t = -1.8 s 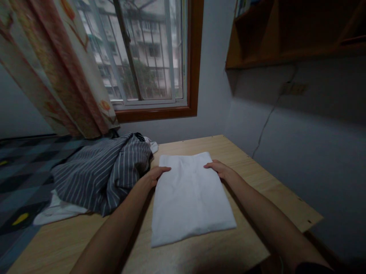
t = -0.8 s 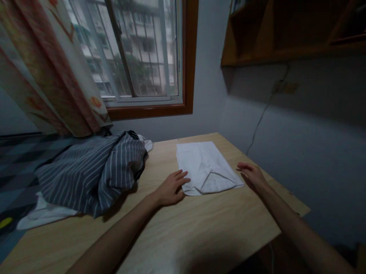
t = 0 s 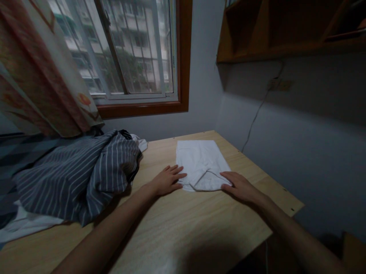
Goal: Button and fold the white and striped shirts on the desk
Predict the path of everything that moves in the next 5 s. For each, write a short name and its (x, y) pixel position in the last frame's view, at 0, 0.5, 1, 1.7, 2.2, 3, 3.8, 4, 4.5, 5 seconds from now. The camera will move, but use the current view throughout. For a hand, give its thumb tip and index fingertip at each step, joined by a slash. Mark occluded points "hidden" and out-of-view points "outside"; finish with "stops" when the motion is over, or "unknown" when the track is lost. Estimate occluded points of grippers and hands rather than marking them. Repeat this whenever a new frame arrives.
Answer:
folded white shirt: (202, 164) (201, 192) (204, 180) (216, 144) (214, 151) stops
black shirt with white stripes: (85, 174) (85, 174) (85, 174) (85, 174) (93, 173) (155, 176) (180, 193) (183, 194) (183, 219) (185, 227)
left hand: (182, 186)/(187, 175) (171, 168)/(171, 159) (199, 212)/(207, 200) (177, 187)/(184, 174) (94, 173)/(78, 177) (200, 197)/(198, 188) (172, 200)/(172, 190) (168, 195)/(170, 193) (160, 190)/(150, 175) (156, 190)/(152, 190)
right hand: (223, 186)/(220, 175) (196, 259)/(176, 228) (224, 213)/(217, 188) (214, 168)/(214, 157) (220, 164)/(220, 157) (202, 163)/(194, 164) (209, 185)/(213, 168) (221, 176)/(224, 168) (215, 180)/(215, 174) (207, 183)/(201, 184)

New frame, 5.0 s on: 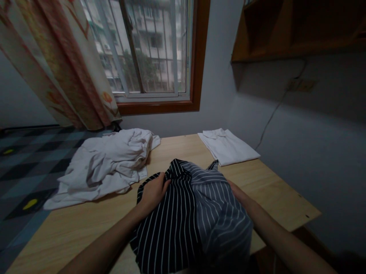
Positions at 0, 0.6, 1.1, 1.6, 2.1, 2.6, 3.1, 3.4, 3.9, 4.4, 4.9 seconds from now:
black shirt with white stripes: (193, 216) (197, 226) (192, 186) (185, 182) (185, 183) (184, 187) (189, 190) (189, 192) (193, 194) (190, 194) (183, 195)
left hand: (168, 181)/(164, 181) (172, 199)/(177, 197) (157, 131)/(157, 125) (186, 223)/(186, 186) (174, 204)/(180, 198) (161, 187)/(167, 185) (176, 209)/(178, 185) (173, 210)/(176, 187) (182, 202)/(183, 181) (178, 202)/(179, 182) (170, 194)/(176, 187)
right hand: (217, 178)/(211, 179) (226, 210)/(219, 207) (250, 126)/(252, 121) unknown

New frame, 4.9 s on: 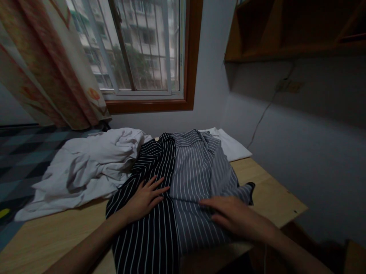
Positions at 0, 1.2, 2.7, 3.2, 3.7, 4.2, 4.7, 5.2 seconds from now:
left hand: (162, 198)/(169, 189) (215, 206)/(216, 199) (179, 213)/(188, 210) (170, 195)/(167, 203) (173, 188)/(171, 174) (174, 236)/(181, 199) (170, 271)/(188, 224) (168, 261)/(183, 238)
right hand: (220, 214)/(208, 200) (215, 206)/(208, 199) (220, 234)/(212, 211) (245, 215)/(246, 216) (227, 206)/(225, 195) (206, 221)/(195, 197) (202, 172)/(201, 164) (187, 150)/(188, 142)

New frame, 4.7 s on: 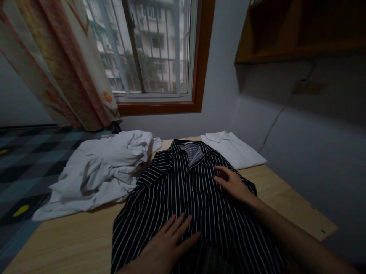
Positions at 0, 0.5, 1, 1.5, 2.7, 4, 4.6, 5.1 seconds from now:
black shirt with white stripes: (192, 209) (190, 208) (190, 205) (189, 202) stops
left hand: outside/(201, 236) outside/(197, 252) (183, 157)/(182, 153) (185, 156)/(184, 152) (183, 153)/(183, 154) (183, 151)/(183, 152) stops
right hand: (215, 178)/(213, 170) (197, 153)/(198, 146) (200, 156)/(202, 148) (198, 150)/(196, 147) (200, 151)/(203, 142) (190, 151)/(196, 152) (185, 147)/(191, 150) (189, 155)/(189, 155)

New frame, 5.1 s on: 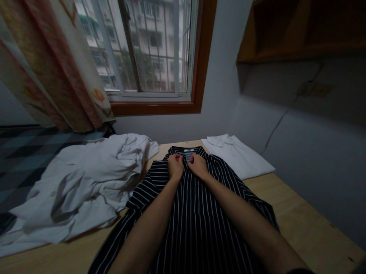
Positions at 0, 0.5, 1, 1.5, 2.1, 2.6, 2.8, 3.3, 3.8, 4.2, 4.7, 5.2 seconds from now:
left hand: (181, 157)/(182, 158) (184, 157)/(184, 158) (185, 155)/(185, 156) (186, 157)/(188, 158) (186, 157)/(188, 157) (188, 158)/(189, 159) (188, 158)/(189, 158) (188, 157)/(189, 157) (188, 157)/(189, 157) (187, 156)/(188, 157) (189, 157)/(189, 157) (189, 159)/(191, 157)
right hand: (190, 162)/(190, 162) (191, 159)/(193, 154) (193, 157)/(194, 154) (190, 158)/(190, 157) (192, 157)/(191, 157) stops

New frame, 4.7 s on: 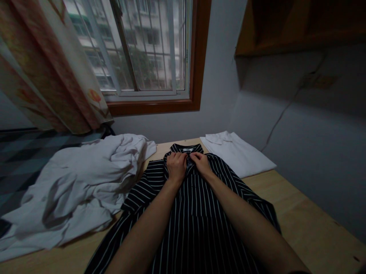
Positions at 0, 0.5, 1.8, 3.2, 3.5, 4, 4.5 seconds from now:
black shirt with white stripes: (188, 215) (188, 214) (188, 211) (188, 212) (192, 222) (209, 225) (210, 219)
left hand: (186, 156)/(187, 156) (186, 158)/(189, 156) (170, 146)/(163, 144) (140, 174)/(137, 163) (135, 199)/(130, 191) (127, 213)/(132, 206) unknown
right hand: (191, 155)/(189, 156) (191, 157)/(189, 157) (204, 143)/(207, 140) (240, 185)/(237, 175) (263, 193)/(251, 182) (268, 181)/(264, 180) (280, 182)/(282, 180)

